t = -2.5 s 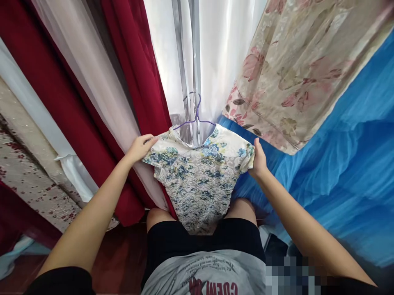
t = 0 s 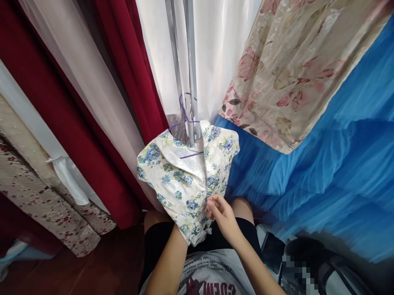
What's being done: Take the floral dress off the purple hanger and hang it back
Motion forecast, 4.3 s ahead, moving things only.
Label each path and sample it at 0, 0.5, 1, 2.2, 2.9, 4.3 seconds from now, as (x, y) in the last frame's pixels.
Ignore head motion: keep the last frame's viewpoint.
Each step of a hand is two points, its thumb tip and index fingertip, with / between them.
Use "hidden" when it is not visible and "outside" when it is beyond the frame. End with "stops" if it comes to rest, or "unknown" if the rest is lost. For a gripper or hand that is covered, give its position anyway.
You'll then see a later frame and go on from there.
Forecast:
white dress with blue floral print: (188, 182) (185, 178) (189, 176) (189, 179) (196, 176) (192, 178)
right hand: (208, 201)/(207, 203) (197, 189)/(198, 190) (196, 199)/(201, 206) (190, 140)/(193, 146) (210, 172)/(213, 175) (211, 130)/(210, 128)

